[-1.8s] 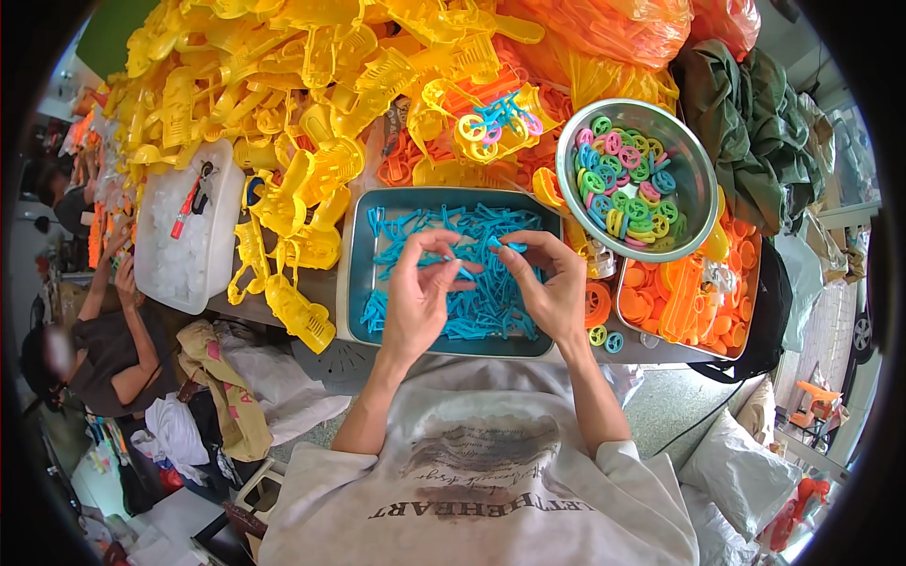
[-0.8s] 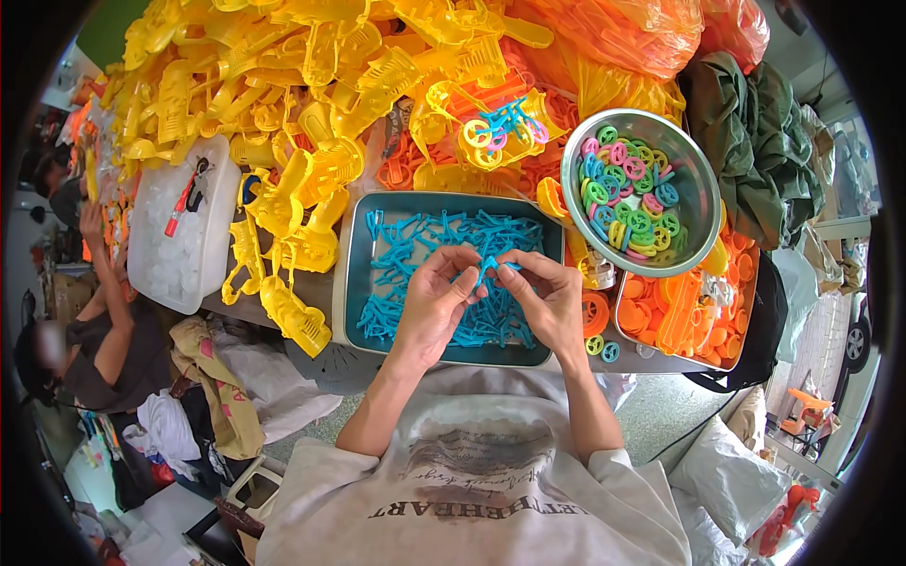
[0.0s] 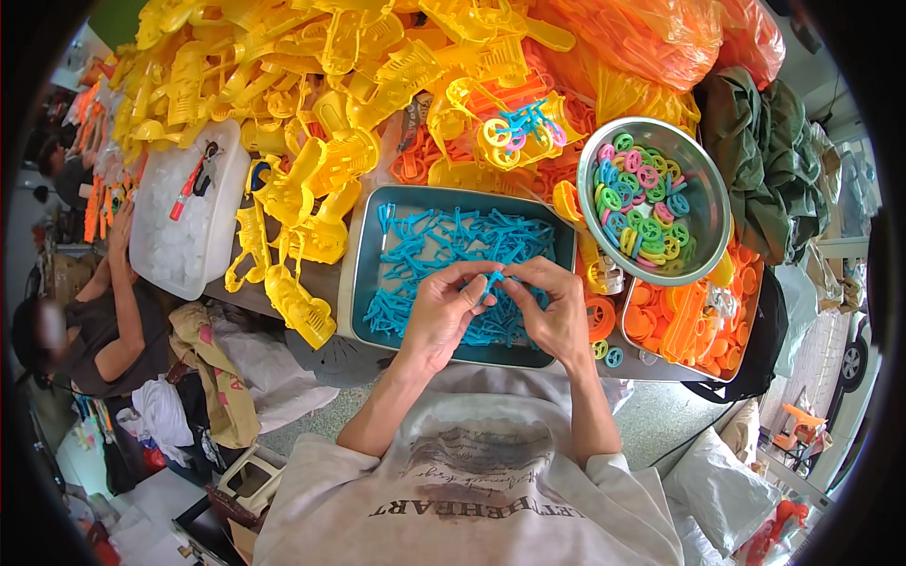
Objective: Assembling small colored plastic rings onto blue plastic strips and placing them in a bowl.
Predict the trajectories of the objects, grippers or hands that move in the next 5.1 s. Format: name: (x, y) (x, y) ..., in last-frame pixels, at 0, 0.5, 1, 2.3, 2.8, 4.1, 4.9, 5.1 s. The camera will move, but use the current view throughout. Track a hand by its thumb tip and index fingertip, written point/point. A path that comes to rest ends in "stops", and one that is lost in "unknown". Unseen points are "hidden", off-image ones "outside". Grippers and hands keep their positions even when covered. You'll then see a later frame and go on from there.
blue plastic toy bicycle frame: (497, 277) (495, 287) (498, 280) (479, 319) (485, 310) (491, 284) stops
left hand: (485, 279)/(492, 265) (489, 283)/(490, 279) (489, 269)/(494, 263) (481, 307)/(475, 302) (479, 298)/(476, 291) (430, 221)/(429, 220) (471, 253)/(471, 252) (477, 260)/(477, 259)
right hand: (508, 286)/(504, 272) (512, 294)/(503, 280) (509, 290)/(508, 268) (487, 329)/(489, 278) (483, 341)/(488, 296) (490, 305)/(495, 266) stops

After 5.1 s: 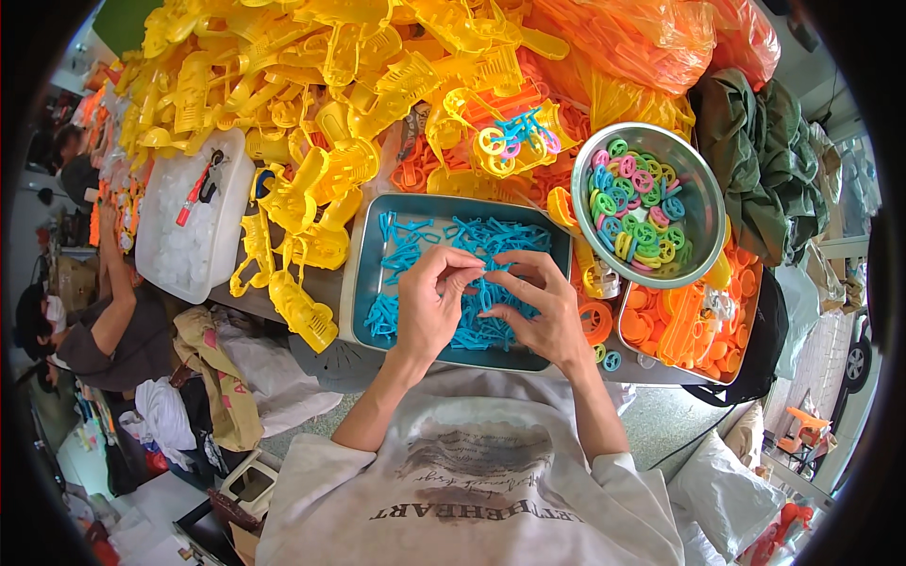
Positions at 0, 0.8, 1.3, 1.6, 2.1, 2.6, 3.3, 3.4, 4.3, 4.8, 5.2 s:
blue plastic handlebar piece: (478, 269) (482, 268) (485, 263) (482, 268) (487, 273) (492, 263) (487, 264) (481, 263) (480, 282) (478, 311) (477, 308)
left hand: (475, 266)/(475, 264) (477, 275)/(484, 258) (476, 273)/(478, 264) (475, 271)/(479, 264) (482, 274)/(486, 266) (485, 278)/(483, 267) (469, 265)/(479, 258) (468, 267)/(474, 260) (478, 279)/(488, 269) (485, 309)/(512, 290) (485, 303)/(512, 287)
right hand: (490, 315)/(490, 277) (488, 315)/(492, 268) (489, 311)/(505, 287) (490, 317)/(502, 299) (492, 319)/(500, 301) (496, 309)/(496, 296) (502, 278)/(493, 280) (498, 279)/(490, 280) (493, 287)/(488, 297) (499, 307)/(492, 314) (499, 305)/(493, 312)

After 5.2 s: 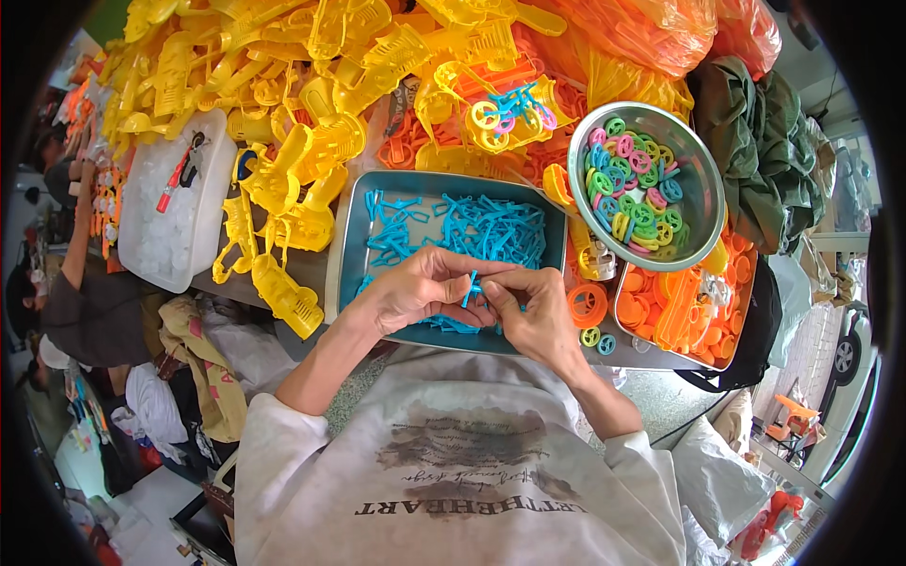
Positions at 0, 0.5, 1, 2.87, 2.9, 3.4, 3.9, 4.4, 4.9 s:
blue plastic toy bicycle frame: (477, 289) (469, 297) (503, 267) (529, 256) (529, 256) (544, 256) (533, 251) (523, 243) (517, 240)
blue plastic handlebar piece: (469, 290) (462, 297) (496, 255) (536, 245) (537, 246) (536, 237) (530, 233) stops
left hand: (478, 285)/(505, 268) (462, 293)/(496, 268) (475, 257)/(485, 245) (483, 258)/(490, 238) (482, 257)/(489, 237) (488, 259)/(493, 230) (482, 256)/(486, 232) (483, 250)/(487, 226) (480, 252)/(481, 232)
right hand: (491, 286)/(485, 294) (478, 285)/(476, 297) (513, 261)/(489, 283) (521, 255)/(521, 247) (522, 254)/(521, 247) (524, 242)/(518, 250) (522, 234)/(509, 240) (517, 231)/(507, 242) (516, 226)/(495, 235)

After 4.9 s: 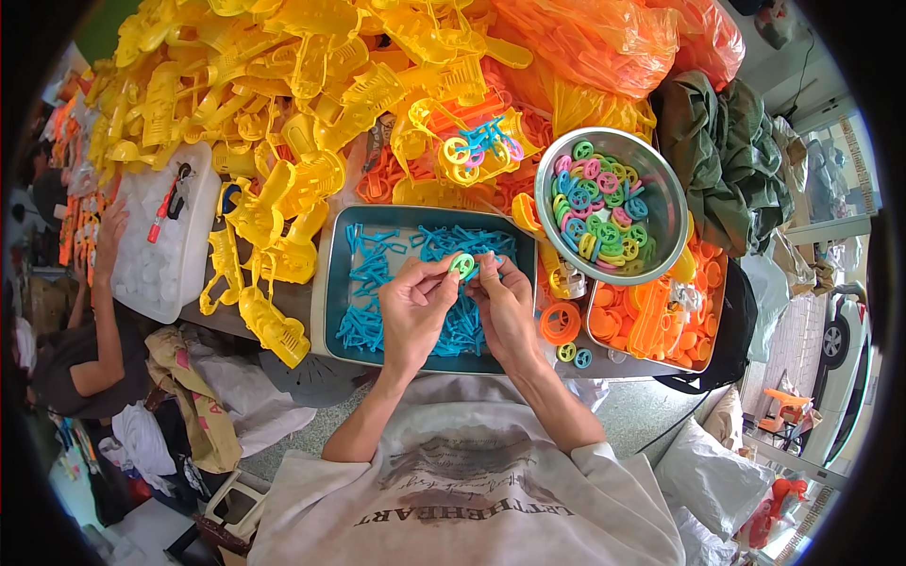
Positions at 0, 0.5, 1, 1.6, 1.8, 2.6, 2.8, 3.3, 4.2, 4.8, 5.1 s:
blue plastic toy bicycle frame: (491, 266) (484, 264) (474, 271) (478, 273) (480, 273) (472, 277) (473, 278) (469, 279) (477, 282) (484, 284) (490, 277)
green plastic wheel ring: (462, 266) (454, 269) (440, 279) (442, 273) (448, 272) (453, 272) (455, 267) (455, 268) (450, 280) (457, 281) (462, 277)
left hand: (456, 279)/(457, 260) (449, 277)/(450, 253) (435, 265)/(443, 246) (432, 274)/(439, 259) (435, 271)/(443, 260) (442, 272)/(448, 258) (446, 273)/(448, 245) (452, 275)/(456, 245) (454, 286)/(455, 267) (461, 284)/(467, 270) (461, 291)/(463, 257)
right hand: (489, 253)/(470, 263) (486, 252)/(468, 266) (467, 272)/(459, 268) (469, 276)/(469, 270) (472, 276)/(474, 272) (474, 265)/(467, 270) (481, 259)/(469, 263) (478, 262)/(464, 265) (469, 286)/(477, 274) (484, 286)/(487, 273) (483, 280)/(488, 271)

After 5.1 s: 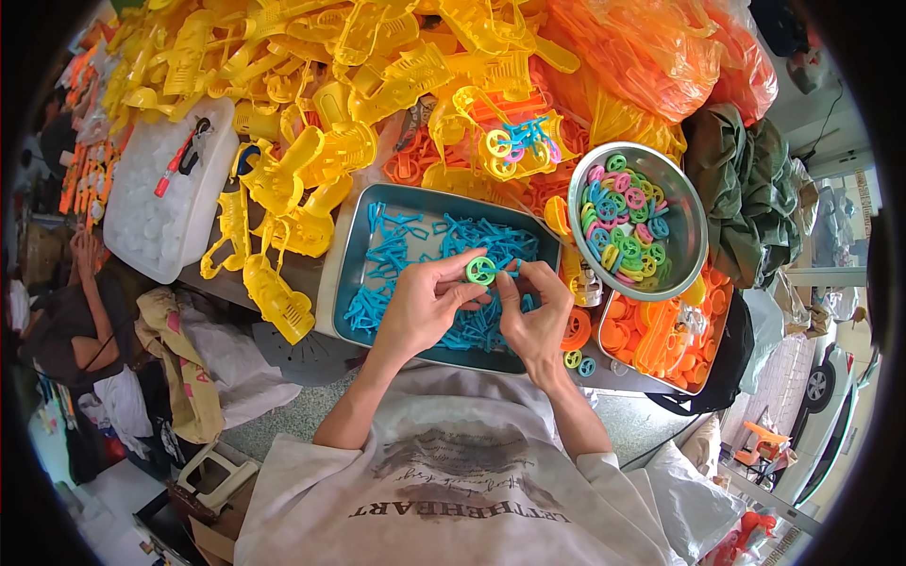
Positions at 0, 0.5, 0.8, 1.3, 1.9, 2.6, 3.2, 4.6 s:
blue plastic toy bicycle frame: (510, 275) (506, 274) (502, 277) (498, 263) (497, 269) (519, 307) (484, 276) (484, 278)
green plastic wheel ring: (481, 270) (478, 274) (474, 275) (473, 269) (469, 269) (519, 325) hidden hidden
left hand: (480, 284)/(485, 250) (461, 273)/(483, 251) (463, 277)/(483, 254) (464, 278)/(471, 256) (468, 275)/(465, 254) (618, 236)/(619, 221) (459, 265)/(461, 258) (457, 263)/(455, 262)
right hand: (502, 276)/(508, 268) (497, 277)/(504, 270) (496, 280)/(503, 273) (496, 282)/(507, 242) (498, 308)/(513, 242) (524, 316)/(525, 302) (488, 291)/(497, 278) (487, 286)/(498, 290)

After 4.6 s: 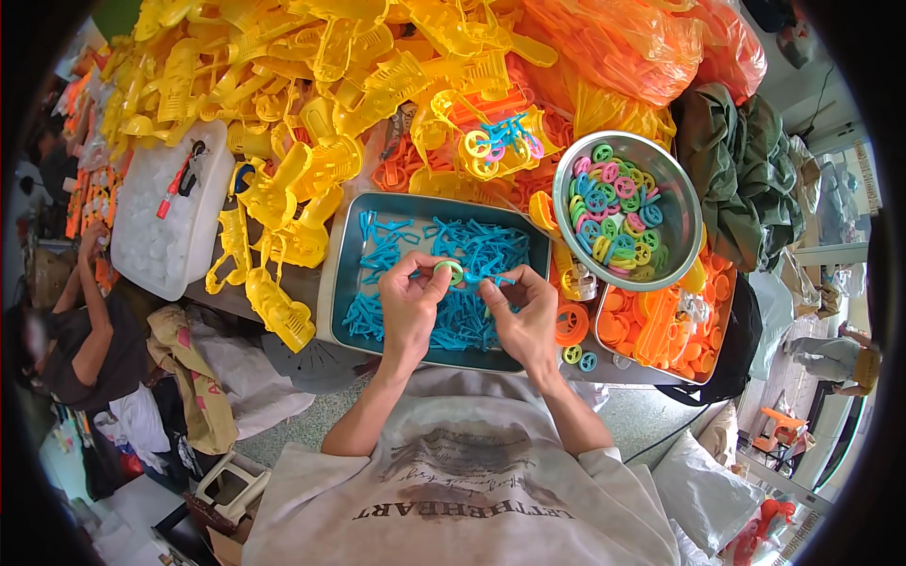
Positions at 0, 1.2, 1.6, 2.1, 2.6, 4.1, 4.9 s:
green plastic wheel ring: hidden (482, 301) (482, 296) (482, 292) (474, 293) hidden (494, 283)
left hand: (448, 265)/(447, 264) (446, 263)/(460, 257) (447, 258)/(463, 249) (449, 259)/(454, 242) (450, 264)/(450, 250) (455, 273)/(452, 254) (451, 277)/(446, 263)
right hand: (481, 286)/(493, 289) (484, 271)/(487, 277) (489, 267)/(493, 276) (487, 264)/(482, 262) (479, 281)/(485, 251) (478, 284)/(486, 262) (485, 285)/(489, 269)

